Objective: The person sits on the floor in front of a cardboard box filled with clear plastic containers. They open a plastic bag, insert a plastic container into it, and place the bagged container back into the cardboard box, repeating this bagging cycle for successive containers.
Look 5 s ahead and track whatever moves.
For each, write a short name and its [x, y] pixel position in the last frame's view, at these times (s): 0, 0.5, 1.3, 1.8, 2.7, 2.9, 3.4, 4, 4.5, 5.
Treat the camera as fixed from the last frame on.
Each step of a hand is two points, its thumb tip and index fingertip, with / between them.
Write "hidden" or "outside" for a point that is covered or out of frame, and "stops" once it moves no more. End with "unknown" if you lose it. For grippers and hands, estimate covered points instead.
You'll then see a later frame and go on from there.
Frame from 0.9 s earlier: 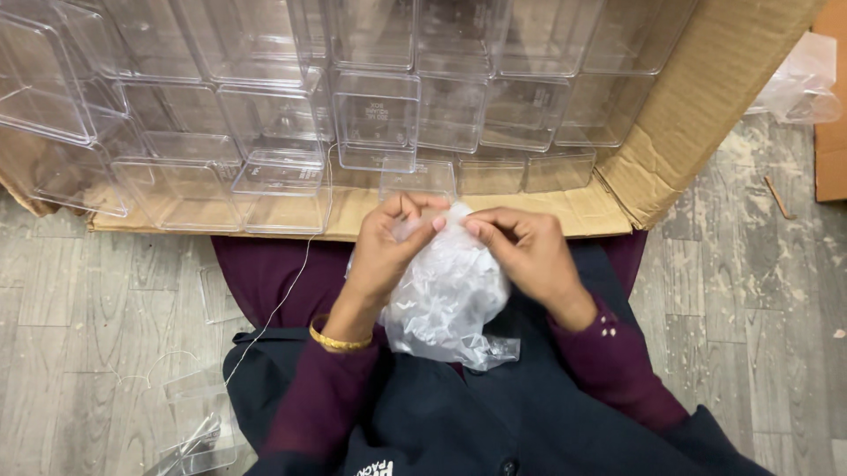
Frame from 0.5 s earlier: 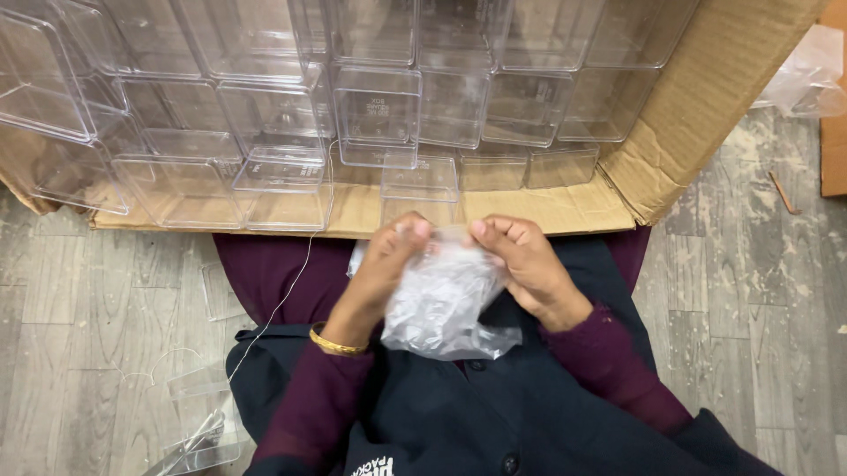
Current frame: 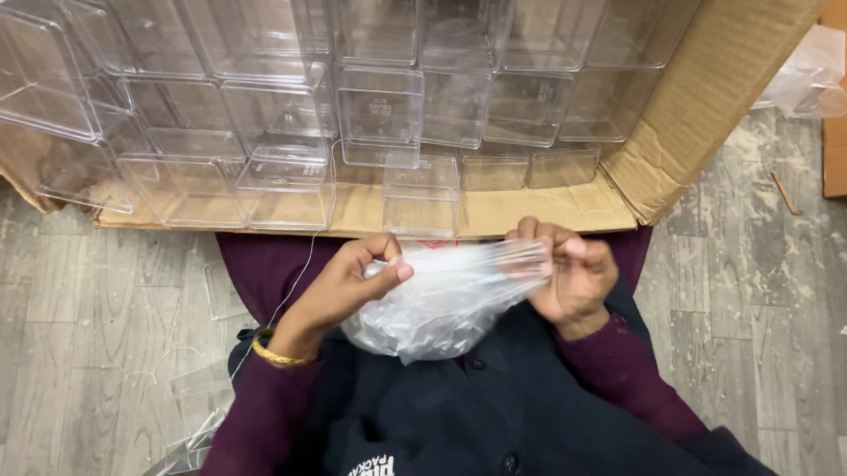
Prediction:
thin translucent plastic bag: [443, 297] [433, 277] [477, 276] [535, 280] hidden hidden hidden hidden hidden hidden
clear plastic container: [422, 197] [430, 204] [458, 254] [503, 238] hidden hidden hidden hidden hidden hidden
thin translucent plastic bag: hidden hidden hidden [421, 271] [439, 244] [445, 247] [435, 251] [438, 256] [416, 221] [410, 196]
left hand: [406, 270]/[389, 276] [391, 230]/[385, 218] [407, 232]/[413, 224] [465, 170]/[453, 180] [441, 175]/[452, 169] [448, 174]/[459, 166] [450, 180]/[442, 179] [425, 183]/[433, 202] [370, 157]/[352, 174] [351, 96]/[346, 104]
right hand: [579, 244]/[555, 274] [483, 217]/[477, 207] [490, 223]/[488, 215] [560, 209]/[509, 204] [811, 118]/[837, 96] [588, 160]/[599, 122] [482, 186]/[477, 182] [480, 196]/[474, 211] [541, 132]/[518, 160] [454, 110]/[437, 88]

